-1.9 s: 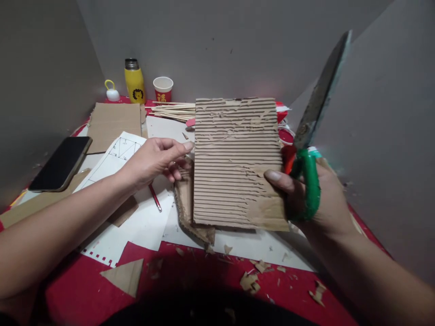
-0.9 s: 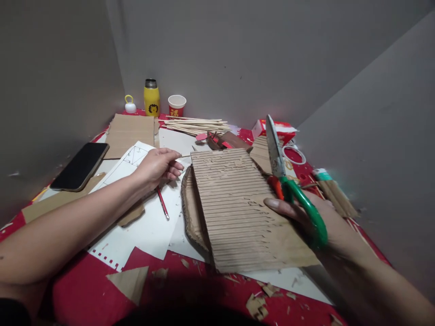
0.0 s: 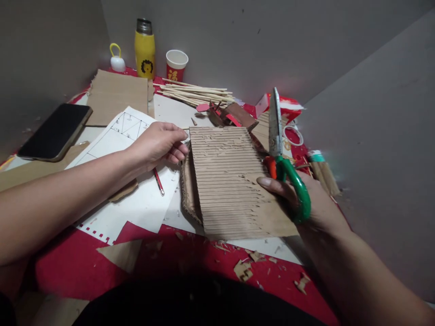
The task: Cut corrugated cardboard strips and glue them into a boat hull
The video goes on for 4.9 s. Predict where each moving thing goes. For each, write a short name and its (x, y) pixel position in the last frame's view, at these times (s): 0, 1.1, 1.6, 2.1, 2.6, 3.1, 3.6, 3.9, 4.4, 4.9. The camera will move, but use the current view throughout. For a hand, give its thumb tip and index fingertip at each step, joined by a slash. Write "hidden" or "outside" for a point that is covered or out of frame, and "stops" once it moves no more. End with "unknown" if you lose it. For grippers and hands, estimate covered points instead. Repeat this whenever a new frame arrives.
green and orange scissors: (279, 161) hidden (349, 269) (312, 262) (306, 262) (306, 263) (318, 271) (315, 273) (320, 278) (343, 287)
corrugated cardboard piece: (231, 183) hidden hidden (340, 52) (340, 55) hidden hidden hidden (395, 137) (410, 186)
left hand: (190, 137)/(189, 140) (273, 125)/(234, 83) unknown

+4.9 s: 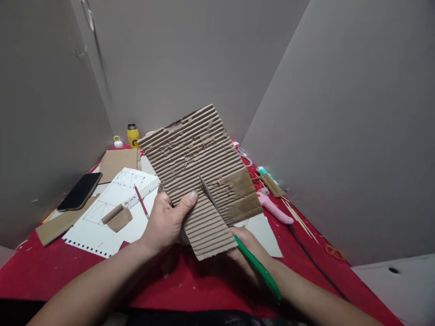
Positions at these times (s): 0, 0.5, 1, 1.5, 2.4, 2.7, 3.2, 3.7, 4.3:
green and orange scissors: (237, 239) (230, 242) (231, 237) (229, 234) (228, 231) (230, 227) (290, 187) (279, 186) (316, 184)
corrugated cardboard piece: (198, 179) (189, 186) (201, 203) (204, 218) (212, 243) (217, 257) (189, 219) (208, 192) (262, 182)
corrugated cardboard offcut: hidden hidden hidden hidden hidden (237, 196) (232, 223) (232, 223) (224, 225)
left hand: (198, 192)/(200, 189) (182, 178)/(183, 173) (197, 188)/(198, 183) (197, 188)/(199, 197) (207, 198)/(212, 205) (218, 209)/(222, 217) (192, 177)/(194, 183) (233, 172)/(227, 174) (206, 204)/(203, 184)
right hand: (216, 245)/(213, 255) (216, 251)/(208, 251) (213, 251)/(210, 251) (210, 245)/(206, 241) (212, 239)/(214, 246) (216, 236)/(217, 243) (268, 184)/(260, 198) (255, 184)/(251, 195) (274, 182)/(284, 184)

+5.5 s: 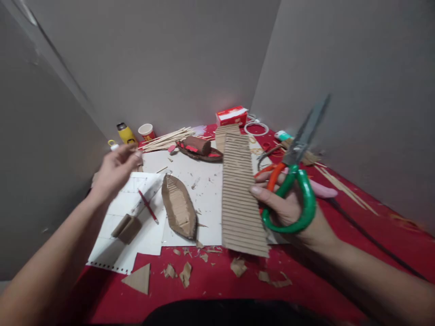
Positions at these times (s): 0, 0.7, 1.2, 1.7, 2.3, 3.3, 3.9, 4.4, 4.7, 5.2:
green and orange scissors: (292, 168) (269, 184) (263, 190) (285, 170) (269, 175) (242, 177) (223, 181) (225, 188) (211, 205) (211, 205)
corrugated cardboard piece: (241, 193) (196, 198) (228, 226) (243, 216) (231, 214) (216, 218) (161, 216) (183, 213) (189, 211) (186, 163)
cardboard boat hull: (179, 207) (179, 207) (179, 207) (179, 211) (174, 192) (172, 199) (160, 202) stops
left hand: (143, 153)/(138, 147) (202, 202)/(206, 195) (245, 234)/(249, 232) (161, 183)/(157, 187) (168, 172)/(164, 176) (176, 165)/(176, 165) (150, 174)/(151, 167) (169, 171)/(168, 166) (178, 167)/(178, 161) (163, 169)/(162, 165)
right hand: (250, 186)/(257, 180) (242, 197)/(244, 199) (232, 213)/(234, 207) (248, 186)/(269, 188) (242, 193)/(249, 202) (218, 199)/(233, 211) (225, 191)/(225, 188) (231, 189)/(234, 187) (185, 188)/(195, 190) (184, 154)/(195, 156)

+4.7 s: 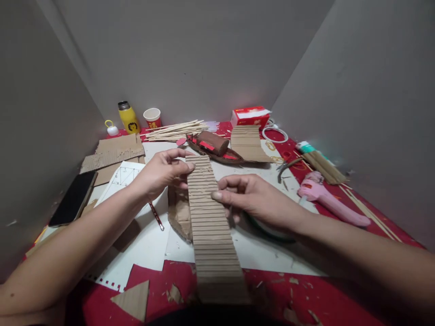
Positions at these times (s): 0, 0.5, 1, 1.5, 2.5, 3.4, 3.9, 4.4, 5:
green and orange scissors: (262, 228) (262, 228) (262, 228) (262, 228) (262, 228) (262, 228) (262, 228) (248, 196) (271, 192)
corrugated cardboard piece: (209, 225) (204, 160) (183, 191) (185, 193) (189, 203) (186, 204) (188, 184) (146, 152) (106, 123)
left hand: (197, 165)/(196, 157) (171, 163)/(168, 158) (173, 166)/(176, 166) (172, 168)/(174, 168) (176, 167)/(178, 173) (181, 177)/(183, 170) (188, 169)/(193, 165) (148, 138)/(150, 138) (109, 117)/(107, 117)
right hand: (209, 195)/(215, 197) (206, 149)/(218, 153) (180, 173)/(191, 172) (182, 177)/(193, 174) (180, 188)/(193, 182) (186, 188)/(192, 184) (187, 167)/(205, 162) (274, 216)/(272, 213) (277, 209)/(290, 211)

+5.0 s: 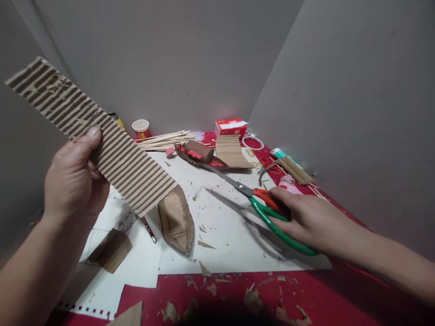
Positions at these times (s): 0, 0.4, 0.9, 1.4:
green and orange scissors: (256, 197) (242, 227) (248, 213) (246, 217)
corrugated cardboard piece: (99, 138) (165, 192) (159, 192) (161, 194)
left hand: (102, 132)/(100, 131) (169, 172)/(169, 168) (159, 166)/(157, 167) (162, 170)/(160, 173)
right hand: (262, 212)/(273, 213) (242, 255)/(253, 245) (262, 224)/(259, 214) (223, 169)/(219, 164)

